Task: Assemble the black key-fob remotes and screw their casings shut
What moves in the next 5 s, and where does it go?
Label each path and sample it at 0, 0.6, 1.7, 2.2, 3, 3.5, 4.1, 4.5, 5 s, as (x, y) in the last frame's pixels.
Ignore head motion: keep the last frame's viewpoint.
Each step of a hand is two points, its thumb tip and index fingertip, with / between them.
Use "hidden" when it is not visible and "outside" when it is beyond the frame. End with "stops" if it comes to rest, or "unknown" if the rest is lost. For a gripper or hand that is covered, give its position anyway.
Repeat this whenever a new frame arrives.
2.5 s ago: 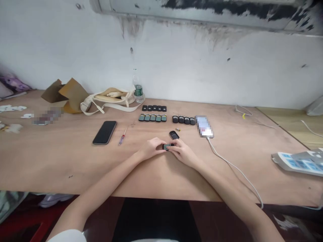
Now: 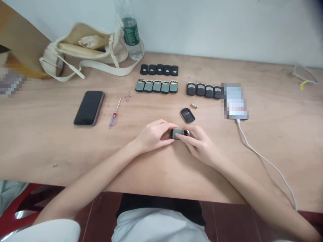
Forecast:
key-fob body with green circuit board: (179, 134) (179, 134) (180, 135) (181, 136) (180, 135) (179, 134) (182, 135) (187, 140) (187, 144)
black key-fob cover: (188, 116) (188, 116) (188, 116) (188, 116) (188, 116) (188, 116) (187, 115) (201, 120) (205, 122)
small cylindrical battery: (194, 106) (194, 106) (194, 106) (200, 106) (186, 135) (185, 134) (185, 133) (186, 135) (183, 140)
left hand: (174, 138)/(177, 128) (175, 139)/(176, 132) (178, 141)/(181, 140) (179, 141)/(179, 139) (179, 140)/(181, 138) (180, 140)/(182, 138) (180, 143)/(180, 140) (179, 147)/(189, 142) (181, 146)/(189, 128)
right hand: (184, 140)/(175, 135) (185, 141)/(174, 135) (189, 136)/(185, 136) (202, 109)/(197, 105) (189, 131)/(190, 136) (188, 134)/(184, 138) (194, 118)/(186, 116) (205, 123)/(202, 120) (204, 125)/(203, 117)

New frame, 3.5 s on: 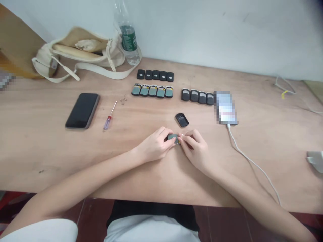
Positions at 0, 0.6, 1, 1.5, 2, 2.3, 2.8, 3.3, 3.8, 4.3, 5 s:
key-fob body with green circuit board: (173, 138) (176, 139) (180, 144) (181, 148) (179, 147) (178, 147) (178, 147) (178, 146) (178, 147) (179, 148) (181, 143)
black key-fob cover: (182, 120) (181, 119) (194, 125) (198, 127) (180, 145) (180, 145) (179, 145) (179, 145) (179, 146) (180, 147) (182, 141)
left hand: (174, 144)/(176, 142) (174, 147)/(174, 144) (173, 151)/(182, 146) (174, 150)/(183, 133) (174, 150)/(181, 133) (174, 150)/(182, 135) (175, 150)/(181, 140) (175, 149)/(181, 139) (175, 149)/(180, 140) (175, 150)/(181, 141) (175, 147)/(179, 140)
right hand: (181, 139)/(178, 142) (187, 123)/(180, 121) (198, 128)/(195, 124) (197, 130)/(196, 122) (184, 152)/(181, 148) (184, 152)/(179, 148) (183, 153)/(178, 150) (182, 153)/(178, 150) (183, 153)/(179, 151) (183, 153)/(177, 151) (186, 147)/(183, 140)

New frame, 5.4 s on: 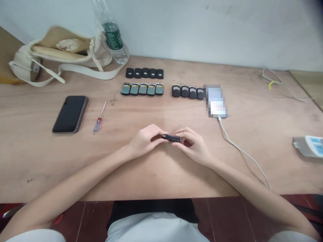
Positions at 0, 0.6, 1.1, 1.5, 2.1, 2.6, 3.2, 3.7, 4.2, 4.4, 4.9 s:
key-fob body with green circuit board: (171, 138) (172, 138) (171, 134) (172, 137) (172, 138) (174, 144) (167, 129) (161, 127) (169, 89) stops
black key-fob cover: (172, 137) (172, 140) (171, 137) (172, 138) (172, 138) (174, 142) (167, 128) (161, 129) (169, 90) (169, 89) (167, 92)
left hand: (167, 140)/(168, 135) (168, 142)/(167, 139) (166, 129)/(170, 130) (167, 139)/(171, 133) (169, 144)/(170, 135) (174, 146)/(175, 142) (166, 124)/(165, 119) (161, 122)/(168, 119) (157, 119)/(161, 116) (158, 120)/(162, 119) (157, 120)/(162, 121)
right hand: (175, 143)/(173, 139) (176, 142)/(174, 140) (174, 141)/(171, 129) (176, 140)/(172, 132) (176, 141)/(176, 137) (170, 143)/(171, 143) (171, 130)/(170, 131) (160, 134)/(159, 117) (166, 97)/(166, 84) (166, 97)/(165, 85) (159, 78)/(155, 64)

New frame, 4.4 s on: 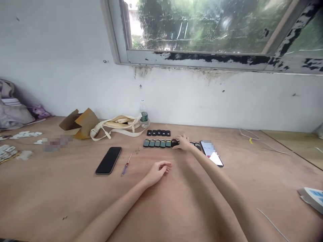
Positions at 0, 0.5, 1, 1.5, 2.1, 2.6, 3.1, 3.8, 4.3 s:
black key-fob cover: (168, 133) (168, 133) (173, 140) (170, 142) (167, 158) (170, 168) (169, 172) (172, 171) (174, 175)
key-fob body with green circuit board: (169, 144) (169, 144) (169, 144) (169, 144) (166, 159) (170, 170) (170, 174) (172, 173) (174, 173)
left hand: (169, 166)/(172, 165) (169, 166)/(172, 167) (168, 167)/(172, 168) (168, 167)/(172, 168) (163, 156)/(168, 154) (171, 168)/(171, 161) (171, 175)/(174, 164) (170, 173)/(171, 172) (176, 179)/(173, 175)
right hand: (173, 149)/(172, 140) (168, 136)/(165, 128) (170, 143)/(169, 136) (168, 146)/(166, 140) (168, 163)/(167, 150) (171, 176)/(171, 161) (175, 173)/(173, 167) (177, 175)/(179, 174) (177, 178)/(176, 176)

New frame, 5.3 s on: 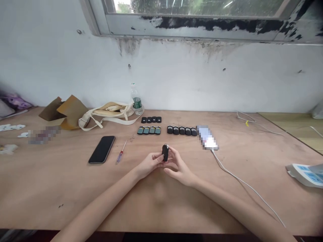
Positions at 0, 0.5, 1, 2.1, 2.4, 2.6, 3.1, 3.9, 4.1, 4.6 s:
black key-fob cover: (166, 153) (165, 132) stops
key-fob body with green circuit board: (165, 152) (164, 131) stops
black key-fob cover: (159, 120) (159, 120) (159, 120) (160, 129) (160, 129) (160, 129) (160, 129) (162, 153) (166, 156) (166, 158)
key-fob body with green circuit board: (158, 130) (158, 130) (158, 130) (158, 130) (158, 131) (158, 131) (159, 131) (163, 154) (166, 158) (166, 159)
left hand: (165, 157)/(169, 162) (154, 145)/(157, 144) (154, 145)/(157, 145) (154, 146)/(157, 146) (154, 146)/(158, 146) (154, 146)/(158, 146) (154, 146)/(158, 146) (164, 157)/(167, 151) (165, 160)/(167, 153) (164, 161)/(165, 158)
right hand: (166, 168)/(167, 147) (162, 137)/(164, 126) (161, 127)/(161, 120) (156, 134)/(155, 127) (156, 134)/(155, 127) (156, 134)/(155, 127) (157, 134)/(155, 128) (166, 158)/(166, 148) (170, 159)/(170, 155) (170, 161)/(173, 160)

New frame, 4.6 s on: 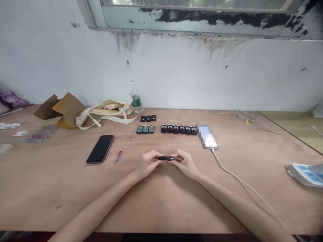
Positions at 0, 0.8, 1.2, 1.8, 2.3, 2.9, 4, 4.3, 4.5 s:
black key-fob cover: (166, 157) (164, 156) (166, 155) (160, 132) (159, 130) stops
key-fob body with green circuit board: (166, 159) (165, 158) (166, 154) (160, 131) (159, 128) stops
black key-fob cover: (153, 118) (153, 118) (153, 118) (153, 118) (153, 118) (153, 118) (155, 129) (159, 148) (161, 152)
key-fob body with green circuit board: (151, 129) (151, 129) (151, 129) (151, 129) (151, 129) (151, 129) (153, 131) (158, 148) (160, 153)
left hand: (164, 161)/(165, 158) (163, 151)/(164, 154) (166, 160)/(167, 156) (146, 147)/(153, 147) (145, 148)/(152, 147) (146, 147)/(152, 147) (145, 141)/(148, 137) (156, 147)/(161, 144) (161, 152)/(162, 146)
right hand: (170, 161)/(173, 160) (170, 153)/(168, 152) (170, 160)/(168, 148) (159, 138)/(160, 125) (156, 123)/(156, 116) (151, 121)/(152, 116) (150, 134)/(151, 127) (158, 154)/(158, 141) (162, 159)/(162, 145)

